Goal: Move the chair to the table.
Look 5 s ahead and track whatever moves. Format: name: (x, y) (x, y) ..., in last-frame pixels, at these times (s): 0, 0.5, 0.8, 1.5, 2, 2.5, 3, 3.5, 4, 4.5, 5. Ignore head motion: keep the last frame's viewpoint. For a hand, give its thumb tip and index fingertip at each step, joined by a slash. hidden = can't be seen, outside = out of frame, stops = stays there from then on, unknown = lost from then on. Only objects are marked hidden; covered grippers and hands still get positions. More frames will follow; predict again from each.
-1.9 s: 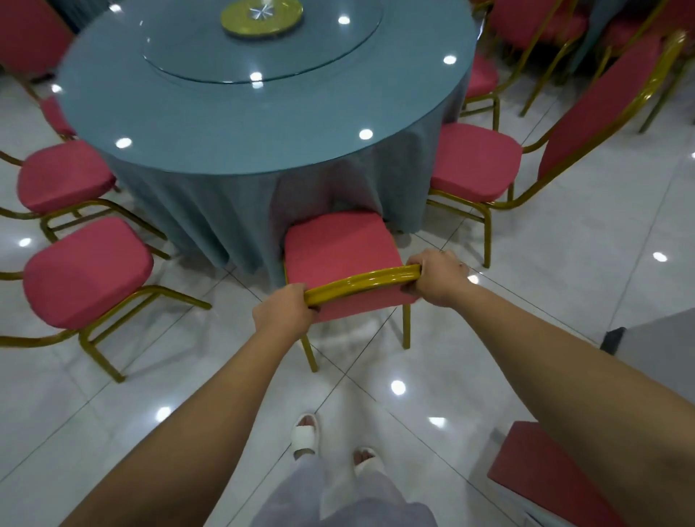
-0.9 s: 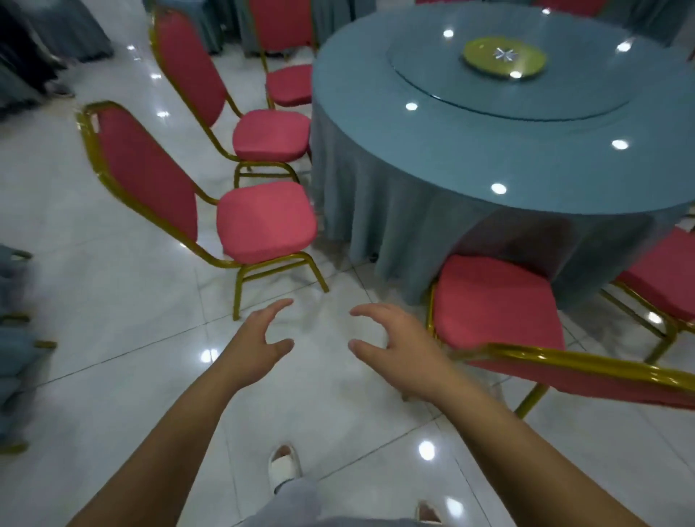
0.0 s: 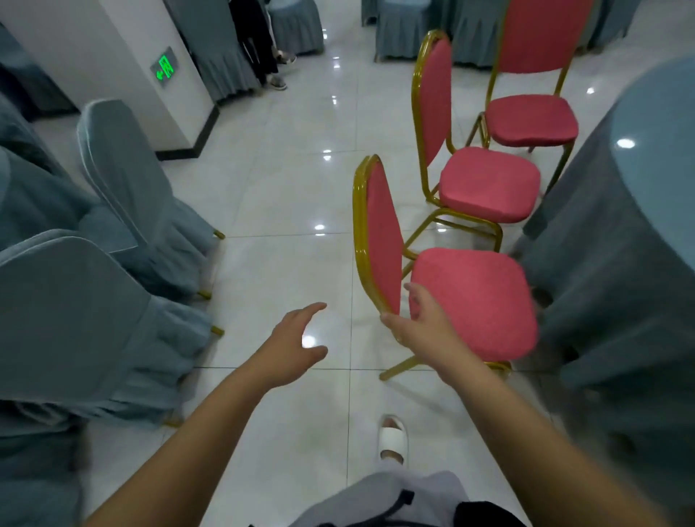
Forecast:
red chair with gold frame: (440, 288) (440, 288) (448, 290) (511, 348) (561, 332) (535, 230) stops
left hand: (325, 343)/(325, 301) (318, 244)/(320, 213) (354, 206)/(370, 165) (448, 274)/(457, 273) (511, 256)/(521, 255) (467, 250)/(503, 208) (397, 157)/(411, 119) (377, 106)/(389, 74) (419, 50)/(439, 17) (440, 54)/(461, 50) (444, 55)/(451, 56)
right hand: (380, 311)/(402, 280) (348, 245)/(376, 205) (374, 268)/(387, 234) (476, 344)/(485, 353) (564, 337)/(573, 344) (513, 235)/(569, 234) (410, 140)/(442, 130) (404, 98)/(432, 93) (416, 44)/(438, 45) (423, 46)/(447, 44) (432, 65)/(432, 59)

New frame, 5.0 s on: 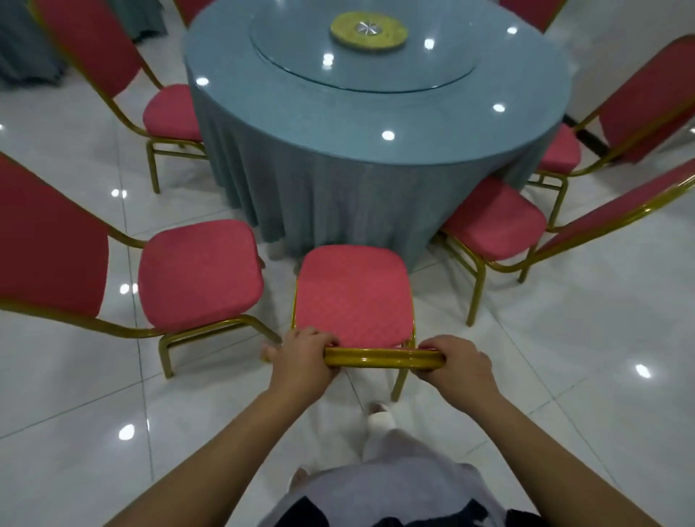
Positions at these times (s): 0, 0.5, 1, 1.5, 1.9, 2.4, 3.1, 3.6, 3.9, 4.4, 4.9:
red chair with gold frame: (356, 321) (358, 272) (352, 256) (353, 262) stops
red chair with gold frame: (168, 283) (168, 283) (168, 283) (168, 283) (168, 283) (168, 283) (174, 270) (175, 274) (150, 277) (149, 263) (202, 214)
left hand: (342, 358)/(339, 342) (335, 280)/(336, 273) (336, 259)/(335, 249) (290, 282)/(283, 238) (115, 355)/(96, 308) outside outside outside outside outside (30, 121)/(34, 118)
right hand: (411, 365)/(414, 362) (407, 281)/(412, 283) (405, 260)/(408, 259) (342, 260)/(342, 226) (148, 345)/(153, 302) outside/(14, 283) outside outside outside outside (58, 163)/(53, 164)

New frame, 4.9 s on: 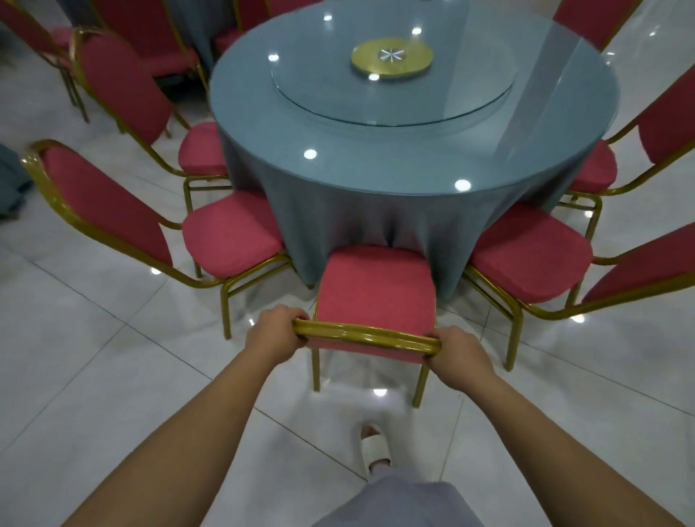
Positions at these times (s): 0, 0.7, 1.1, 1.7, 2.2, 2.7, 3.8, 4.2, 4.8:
red chair with gold frame: (372, 315) (372, 294) (378, 293) stops
red chair with gold frame: (206, 239) (206, 239) (206, 239) (206, 239) (199, 227) (212, 235) (231, 230) stops
left hand: (308, 336)/(311, 327) (303, 302)/(303, 271) (128, 281)/(133, 258) (28, 212)/(27, 186) (25, 168)/(28, 134) (48, 162)/(71, 158) (67, 147)/(89, 126) (33, 110)/(44, 90) (30, 61)/(36, 39)
right hand: (424, 352)/(422, 356) (350, 305)/(357, 269) (172, 271)/(190, 243) (64, 221)/(91, 196) outside/(32, 156) (52, 182)/(65, 184) (37, 127)/(85, 130) (22, 92)/(54, 88) (14, 60)/(56, 60)

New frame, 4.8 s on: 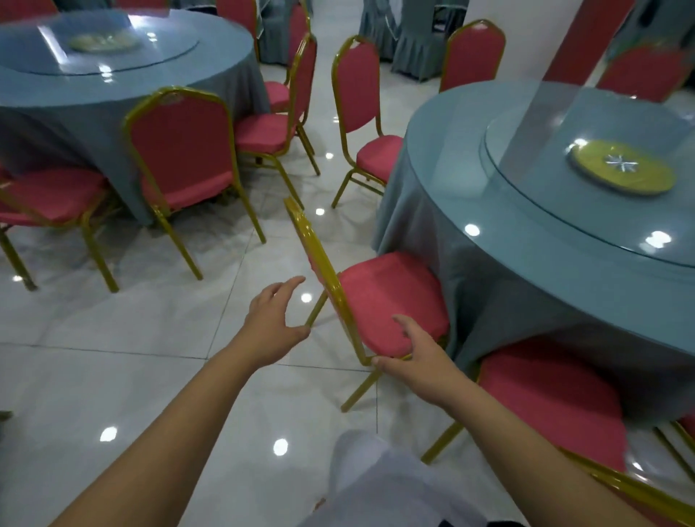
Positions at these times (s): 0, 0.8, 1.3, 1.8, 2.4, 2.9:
red chair with gold frame: (369, 302) (367, 289) (359, 295) (324, 281) (366, 260) (382, 254)
left hand: (309, 325)/(301, 274) (288, 221)/(308, 211) (269, 218)/(267, 219) (231, 193)/(232, 198) (297, 171)/(297, 175) (322, 166)/(320, 168)
right hand: (370, 360)/(390, 312) (305, 257)/(305, 236) (290, 264)/(315, 264) (242, 249)/(243, 252) (313, 215)/(313, 217) (337, 207)/(337, 208)

